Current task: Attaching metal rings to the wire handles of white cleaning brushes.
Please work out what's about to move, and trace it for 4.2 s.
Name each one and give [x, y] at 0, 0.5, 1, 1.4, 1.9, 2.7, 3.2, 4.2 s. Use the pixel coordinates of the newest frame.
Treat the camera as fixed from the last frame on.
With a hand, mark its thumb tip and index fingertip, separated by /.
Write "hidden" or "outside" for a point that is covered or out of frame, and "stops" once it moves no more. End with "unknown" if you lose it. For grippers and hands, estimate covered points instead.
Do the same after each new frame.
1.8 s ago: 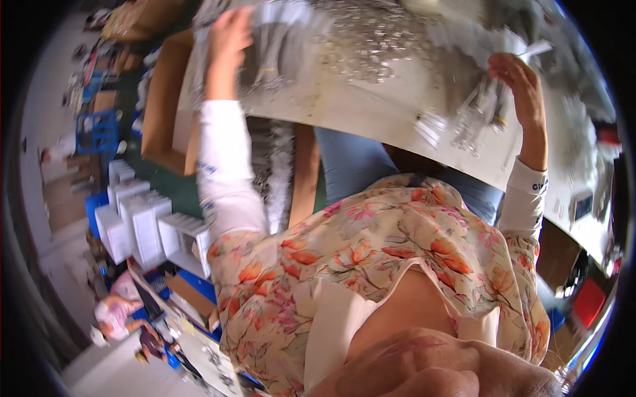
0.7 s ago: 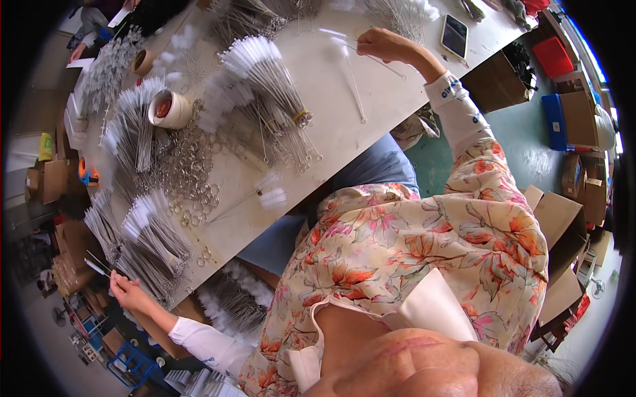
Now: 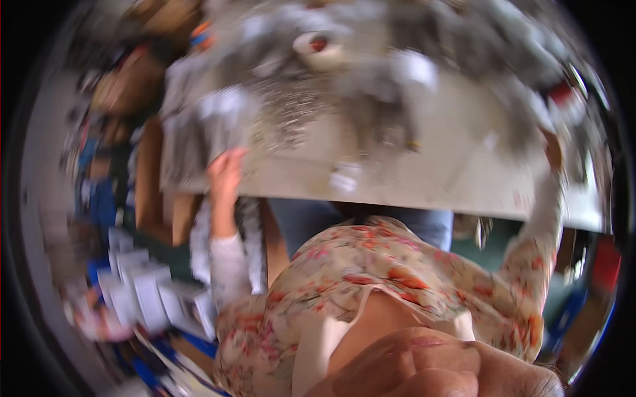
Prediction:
set of white brushes on a ring: [336, 177] [336, 177] [336, 177] [336, 177] [336, 177] [313, 164] [285, 170] [298, 162]
small bunch of white wire brushes: hidden hidden [364, 185] [375, 153] [357, 197] [370, 181] hidden hidden
left hand: [239, 149]/[247, 150] [337, 125]/[343, 115] [362, 141]/[352, 137] [346, 157]/[299, 79] [353, 195]/[351, 183] [277, 153]/[275, 157] [262, 164]/[270, 158] [263, 145]/[264, 126]
right hand: [545, 133]/[544, 125] [510, 79]/[494, 67] [383, 109]/[363, 112] [372, 145]/[365, 146] [357, 187]/[357, 195] [319, 194]/[318, 193] [300, 172]/[300, 172] [280, 144]/[278, 144]

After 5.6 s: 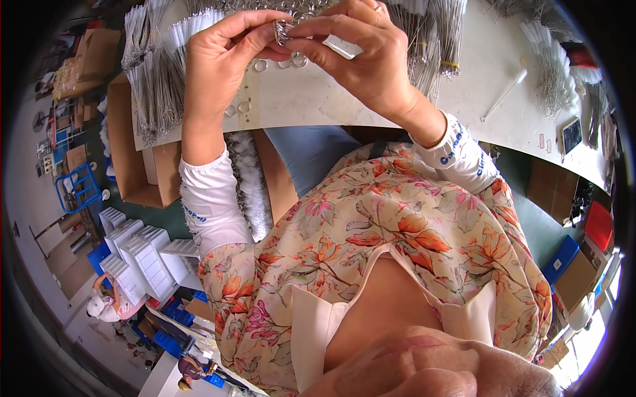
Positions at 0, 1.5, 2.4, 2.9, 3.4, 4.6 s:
set of white brushes on a ring: [318, 42] [239, 78] [222, 134] [238, 107] [258, 118] [211, 190]
left hand: [269, 24]/[281, 17] [223, 49]/[240, 24] [225, 76]/[212, 47] [226, 67]/[223, 37] [230, 51]/[238, 39] [295, 77]/[289, 62]
right hand: [303, 46]/[299, 28] [259, 77]/[258, 56] [267, 60]/[229, 38] [269, 72]/[247, 55] [262, 74]/[265, 58] [303, 63]/[300, 66]

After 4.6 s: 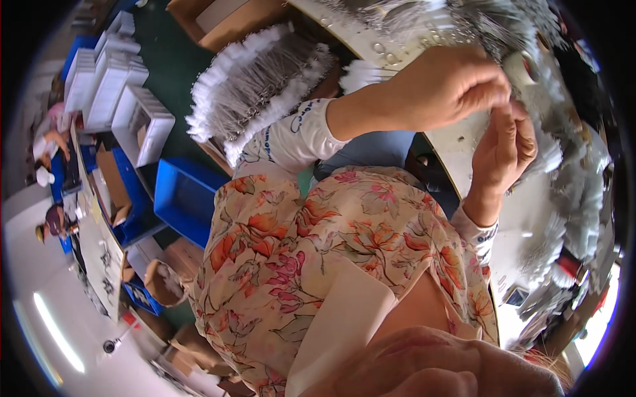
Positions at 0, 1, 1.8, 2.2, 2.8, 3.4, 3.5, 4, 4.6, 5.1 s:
handful of assorted white wire brushes: hidden hidden [508, 1] outside hidden [556, 107] [554, 117] [574, 101] [536, 82] [516, 71]
left hand: [499, 110]/[499, 96] outside outside outside unknown
right hand: [499, 105]/[495, 103] [529, 171]/[528, 162] [537, 74]/[543, 81] unknown

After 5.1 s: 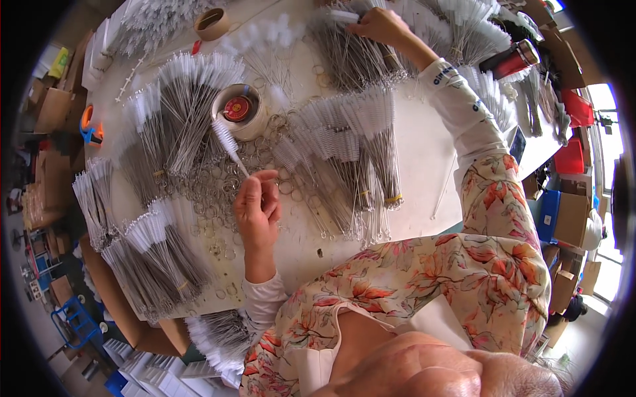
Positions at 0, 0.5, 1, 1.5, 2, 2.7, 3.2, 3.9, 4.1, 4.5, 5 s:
handful of assorted white wire brushes: [240, 164] [231, 164] [237, 171] [247, 155] [258, 152] [247, 155] [255, 156] [255, 136] [245, 159] [385, 210] [436, 234]
left hand: [251, 178]/[273, 174] [246, 179]/[266, 176] [237, 190]/[270, 182] [252, 180]/[273, 178] [262, 180]/[284, 181] [258, 184]/[276, 184] [263, 182]/[281, 182] [270, 174]/[289, 175] [250, 183]/[272, 173] [387, 220]/[384, 211] [410, 236]/[417, 229]
right hand: [354, 28]/[365, 27] [366, 26]/[369, 27] [411, 13]/[411, 13] [418, 27]/[420, 26] [411, 21]/[419, 20] [420, 30]/[420, 28] [416, 47]/[419, 40] [453, 5]/[450, 8] [480, 19]/[474, 16] [397, 247]/[382, 224] [449, 197]/[440, 202]

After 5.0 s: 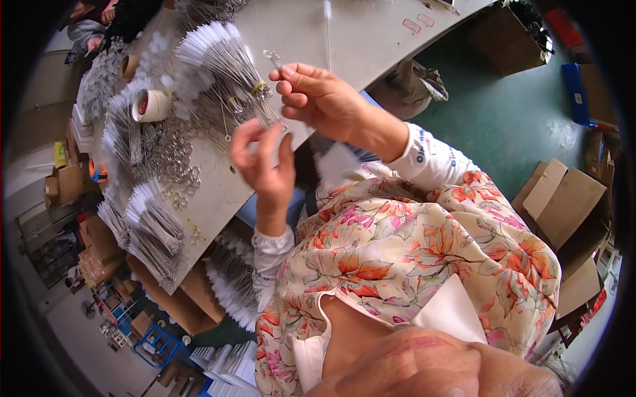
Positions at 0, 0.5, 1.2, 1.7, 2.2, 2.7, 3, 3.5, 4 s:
rubber-banded bundle of white brushes: [227, 62] [227, 62] [212, 74] [194, 82] [205, 72] [225, 72] stops
handful of assorted white wire brushes: [313, 117] [373, 131] [437, 40] [447, 41] [451, 47] [453, 51] [427, 47] [323, 66] [331, 67]
left hand: [285, 135]/[269, 122] [332, 156]/[315, 125] [222, 99]/[238, 89] [193, 116]/[205, 99] [246, 108]/[248, 104] [242, 107]/[248, 85] [232, 110]/[229, 107] [236, 98]/[225, 106] [240, 94]/[227, 101]
right hand: [290, 67]/[276, 78] [330, 144]/[326, 148] [379, 62]/[386, 53] [389, 63]/[386, 57] [394, 57]/[388, 55] [397, 56]/[392, 55] [362, 57]/[360, 55] [251, 88]/[253, 88] [256, 83]/[256, 86]

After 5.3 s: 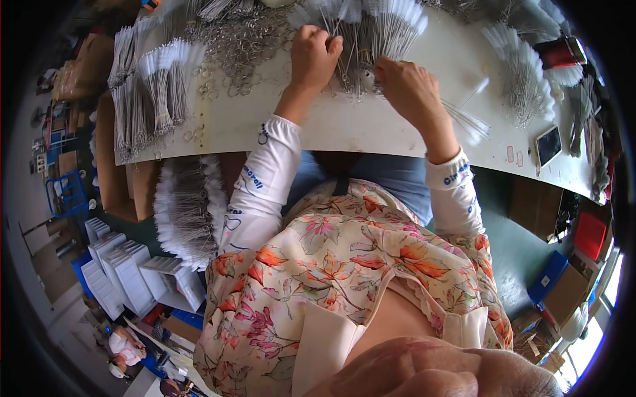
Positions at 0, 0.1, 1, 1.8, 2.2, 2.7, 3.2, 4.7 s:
rubber-banded bundle of white brushes: [393, 38] [387, 35] [335, 43] stops
handful of assorted white wire brushes: [452, 114] [445, 107] [413, 138] [397, 126] [321, 112] [320, 126] [351, 96] [312, 118]
metal ring: hidden hidden [266, 79] [260, 73] [258, 88] [254, 114] [246, 117] [256, 129]
left hand: [339, 40]/[327, 41] [335, 38]/[323, 41] [257, 88]/[255, 82] [255, 81]/[249, 81] [219, 92]/[233, 85] [226, 107]/[221, 99] [217, 129]/[209, 106] [191, 68]/[186, 70]
right hand: [382, 71]/[386, 73] [374, 68]/[377, 70] [327, 136]/[329, 134] [295, 117]/[296, 115] [243, 114]/[242, 107] [238, 148]/[235, 137] [237, 144]/[227, 139] [332, 24]/[344, 27]

